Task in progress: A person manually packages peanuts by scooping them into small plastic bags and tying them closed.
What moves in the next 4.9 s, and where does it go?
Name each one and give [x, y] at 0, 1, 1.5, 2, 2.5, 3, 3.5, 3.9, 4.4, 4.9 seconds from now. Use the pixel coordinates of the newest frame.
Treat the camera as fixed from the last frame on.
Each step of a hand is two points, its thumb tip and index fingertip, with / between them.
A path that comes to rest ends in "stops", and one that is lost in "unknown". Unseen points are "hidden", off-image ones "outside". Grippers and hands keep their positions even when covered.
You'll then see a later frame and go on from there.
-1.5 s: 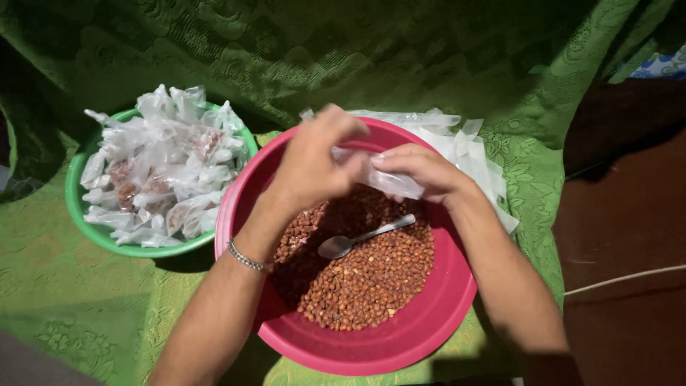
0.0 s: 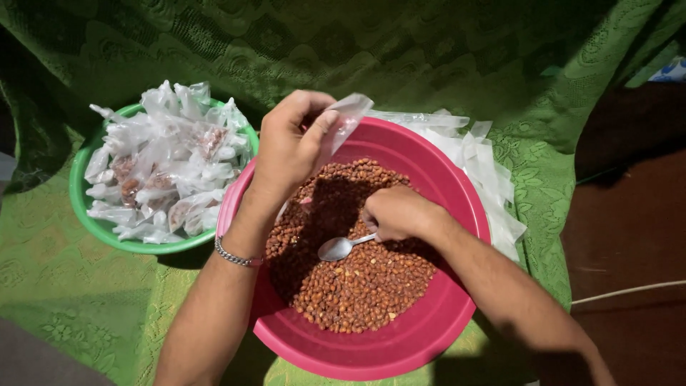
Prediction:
metal spoon: [357, 241] [326, 224] [381, 212] [442, 202] [440, 201] [427, 198] [427, 156] [459, 139] [361, 231] [342, 248]
small clear plastic bag: [334, 134] [352, 147] [358, 169] [362, 196] [363, 200] [364, 205] [367, 172] [350, 169] stops
left hand: [338, 113]/[339, 106] [353, 130]/[349, 131] [362, 159]/[360, 154] [373, 174]/[365, 184] [377, 176]/[363, 188] [385, 185]/[384, 192] [378, 151]/[375, 153] [371, 135]/[368, 138] [370, 136]/[369, 132] [374, 144]/[372, 140]
right hand: [379, 239]/[380, 233] [335, 225]/[344, 221] [408, 219]/[409, 214] [466, 205]/[475, 213] [465, 203]/[467, 207] [448, 201]/[456, 204] [434, 162]/[462, 156] [484, 147]/[506, 139] [370, 228]/[372, 222] [356, 246]/[363, 241]

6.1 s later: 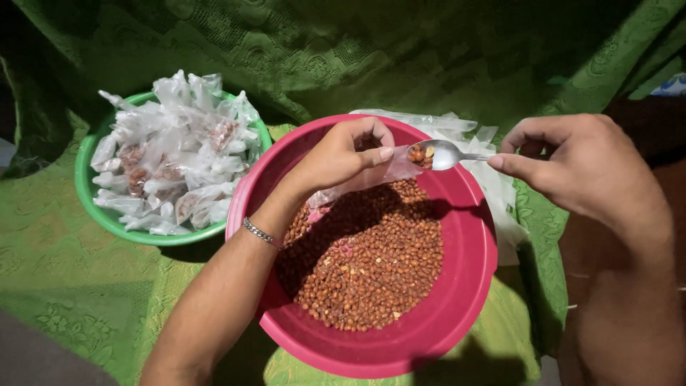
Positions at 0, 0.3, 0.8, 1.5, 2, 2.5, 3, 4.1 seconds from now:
metal spoon: [465, 157] [459, 150] [431, 176] [357, 222] stops
small clear plastic bag: [370, 177] [365, 177] [361, 154] [371, 155] [398, 141] [405, 109] [384, 143] [385, 178]
left hand: [392, 152]/[389, 152] [392, 150]/[388, 148] [374, 119]/[369, 121] [385, 127]/[381, 121] [395, 144]/[400, 160] [378, 132]/[367, 152] [373, 131]/[364, 145] [394, 160]/[401, 147]
right hand: [490, 162]/[500, 165] [487, 155]/[499, 152] [447, 181]/[456, 181] [356, 177]/[348, 163] [396, 111]/[400, 125] [449, 99]/[494, 70] [374, 150]/[364, 134] [399, 147]/[394, 161]

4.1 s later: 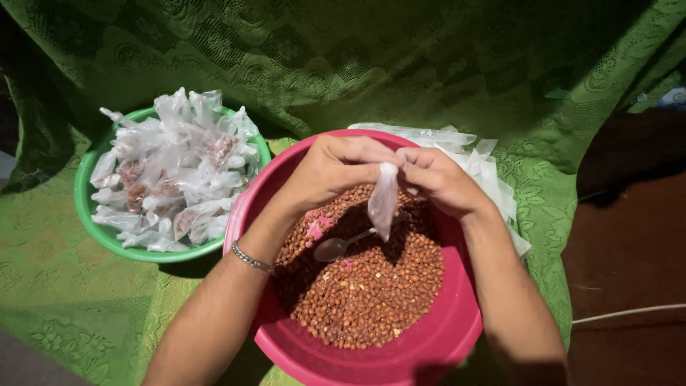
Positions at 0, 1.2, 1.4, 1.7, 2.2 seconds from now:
small clear plastic bag: [384, 195] [369, 154] [370, 140] [367, 145] [370, 156]
left hand: [393, 179]/[400, 166] [371, 148]/[370, 148] [375, 145]/[372, 145] [371, 146]/[370, 147] [379, 155]/[378, 161]
right hand: [398, 163]/[393, 178] [364, 162]/[369, 179] [362, 167]/[366, 178] [370, 165]/[379, 174] [375, 162]/[377, 157]

